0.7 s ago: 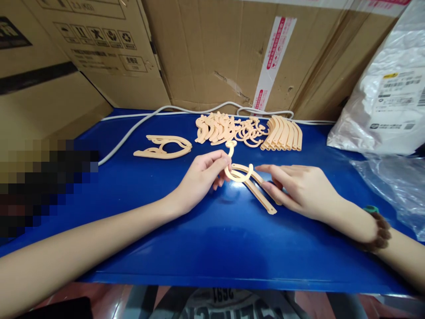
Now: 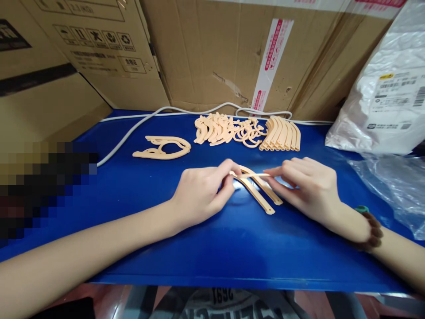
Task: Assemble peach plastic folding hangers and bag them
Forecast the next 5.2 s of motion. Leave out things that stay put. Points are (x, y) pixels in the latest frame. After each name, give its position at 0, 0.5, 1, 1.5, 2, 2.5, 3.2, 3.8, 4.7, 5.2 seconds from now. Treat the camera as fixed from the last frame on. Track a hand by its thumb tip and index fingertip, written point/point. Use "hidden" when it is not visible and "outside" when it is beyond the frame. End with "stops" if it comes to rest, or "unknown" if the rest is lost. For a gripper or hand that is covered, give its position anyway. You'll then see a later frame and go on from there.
peach plastic hanger hook: (250, 175) (263, 156) (255, 152) (247, 143) (247, 144) (256, 146) (256, 143) (255, 146) (254, 149) (254, 150)
peach plastic hanger arm: (256, 193) (252, 192) (239, 177) (229, 164) (224, 165) (223, 169) (219, 164) stops
peach plastic hanger arm: (263, 183) (263, 183) (270, 168) (264, 169) (242, 176) stops
left hand: (230, 175)/(236, 176) (235, 181)/(241, 176) (236, 169)/(240, 168) (235, 162)/(228, 162) (234, 163)/(227, 166) (234, 170)/(229, 169) (236, 162)/(236, 159) (237, 162)/(239, 154) (233, 160)/(236, 156) (233, 160)/(236, 157)
right hand: (267, 177)/(270, 179) (266, 169)/(275, 182) (261, 159)/(268, 164) (252, 146)/(259, 158) (252, 144)/(249, 155) (253, 151)/(249, 153) (252, 150)/(254, 127) (253, 148)/(252, 145) (253, 151)/(252, 148) (251, 152)/(251, 149)

